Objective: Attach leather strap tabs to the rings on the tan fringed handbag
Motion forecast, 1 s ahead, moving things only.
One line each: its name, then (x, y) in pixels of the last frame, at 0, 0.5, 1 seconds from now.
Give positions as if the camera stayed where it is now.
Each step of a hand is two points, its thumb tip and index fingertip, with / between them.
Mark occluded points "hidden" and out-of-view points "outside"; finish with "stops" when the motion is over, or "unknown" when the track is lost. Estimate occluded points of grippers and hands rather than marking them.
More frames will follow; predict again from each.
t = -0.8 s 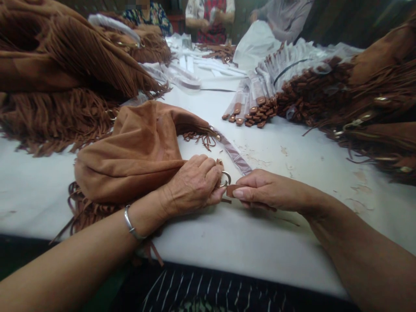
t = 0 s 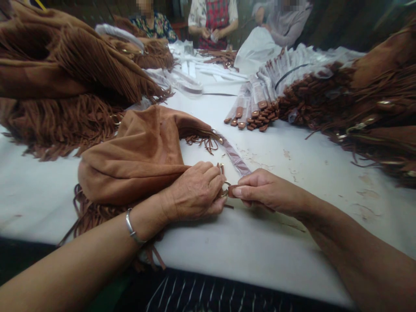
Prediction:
plastic-wrapped strap with brown leather tabs: (238, 162) (242, 159) (243, 154)
left hand: (224, 196)/(220, 188) (233, 196)/(220, 188) (232, 216)/(224, 201)
right hand: (233, 193)/(249, 205) (237, 192)/(250, 201) (242, 203)/(250, 203)

